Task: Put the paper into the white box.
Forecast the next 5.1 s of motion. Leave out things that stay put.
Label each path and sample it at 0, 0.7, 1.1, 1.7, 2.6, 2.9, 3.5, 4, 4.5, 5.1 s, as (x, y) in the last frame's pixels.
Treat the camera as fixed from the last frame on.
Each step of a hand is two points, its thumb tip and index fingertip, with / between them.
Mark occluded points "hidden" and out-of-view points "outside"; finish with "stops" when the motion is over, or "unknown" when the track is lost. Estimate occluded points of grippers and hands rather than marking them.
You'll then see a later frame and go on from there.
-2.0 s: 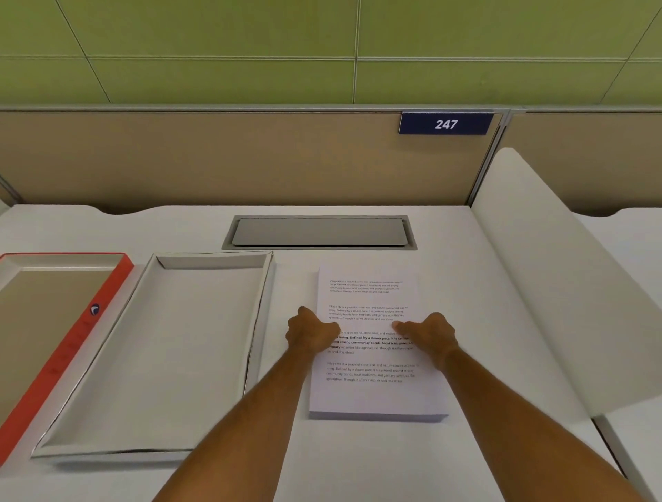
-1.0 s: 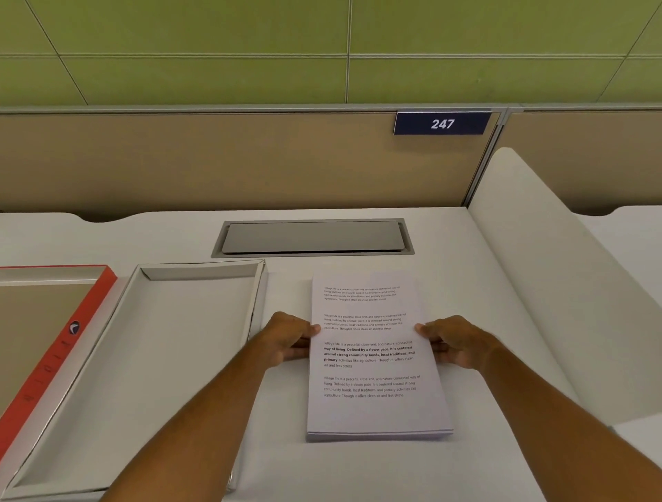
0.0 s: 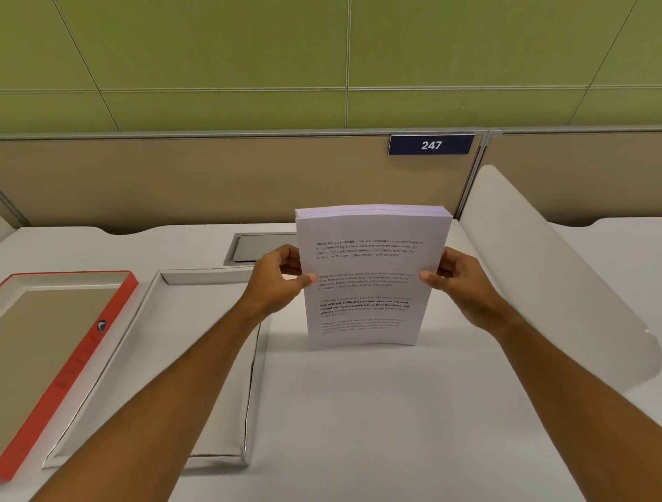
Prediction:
stack of printed paper: (368, 277) (370, 281) (370, 281) (358, 276) (183, 323) (185, 344) (186, 352) (189, 353) (188, 354) (171, 353)
left hand: (315, 274)/(306, 260) (315, 276)/(308, 264) (317, 282)/(308, 270) (293, 268)/(287, 255) (131, 299)/(127, 297) (146, 320)/(137, 318) (153, 322)/(140, 323) (148, 297)/(157, 314) (128, 274)/(158, 311) (139, 439)/(138, 354)
right hand: (419, 275)/(417, 258) (420, 279)/(421, 265) (423, 284)/(423, 272) (420, 261)/(417, 253) (236, 294)/(240, 294) (237, 310)/(242, 311) (235, 312)/(237, 314) (236, 313)/(242, 319) (236, 285)/(255, 305) (184, 444)/(215, 357)

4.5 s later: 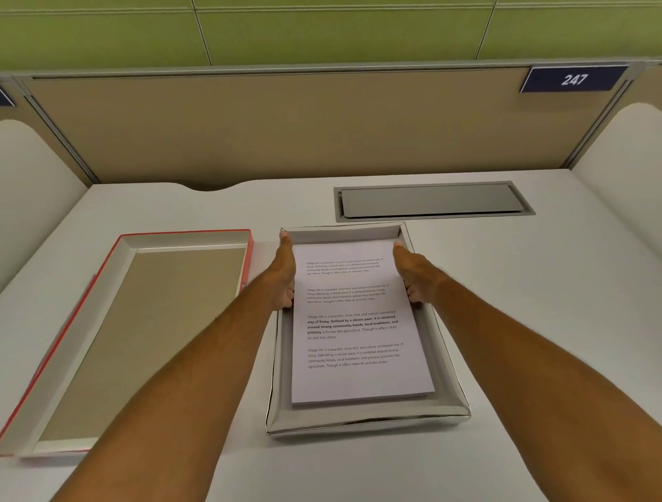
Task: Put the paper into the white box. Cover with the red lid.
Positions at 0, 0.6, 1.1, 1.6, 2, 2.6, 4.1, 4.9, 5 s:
red box lid: (150, 327) (150, 327) (150, 327) (150, 327) (150, 327) (150, 327) (150, 327) (151, 301) (190, 258)
left hand: (287, 231)/(304, 272) (346, 401)/(309, 317) (322, 401)/(309, 322) (354, 339)/(319, 310) (295, 257)/(311, 287) (292, 235)/(305, 273) (301, 305)/(264, 256) (193, 284)/(191, 282) (175, 254)/(176, 252)
right hand: (396, 242)/(399, 264) (393, 404)/(390, 317) (400, 392)/(389, 317) (377, 350)/(385, 309) (390, 271)/(383, 293) (370, 207)/(377, 239) (315, 305)/(346, 247) (311, 316)/(342, 262) (312, 307)/(341, 257)

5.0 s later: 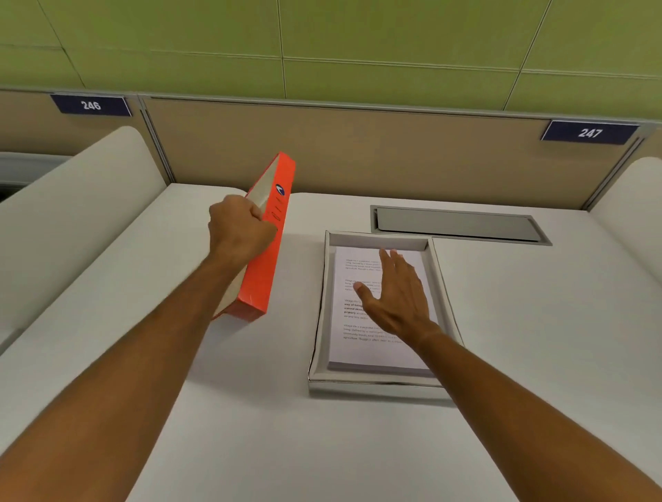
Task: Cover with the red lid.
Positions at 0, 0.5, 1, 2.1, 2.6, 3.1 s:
red box lid: (253, 243) (302, 174) (371, 260) (388, 301) (388, 304) (385, 307)
left hand: (265, 225)/(264, 224) (251, 118)/(265, 128) (296, 234)/(295, 252) (322, 293)/(318, 304) (321, 303)/(317, 311) (319, 299)/(315, 297)
right hand: (356, 283)/(382, 249) (377, 244)/(364, 252) (443, 270)/(426, 278) (454, 297)/(452, 307) (450, 305)/(454, 314) (451, 305)/(454, 308)

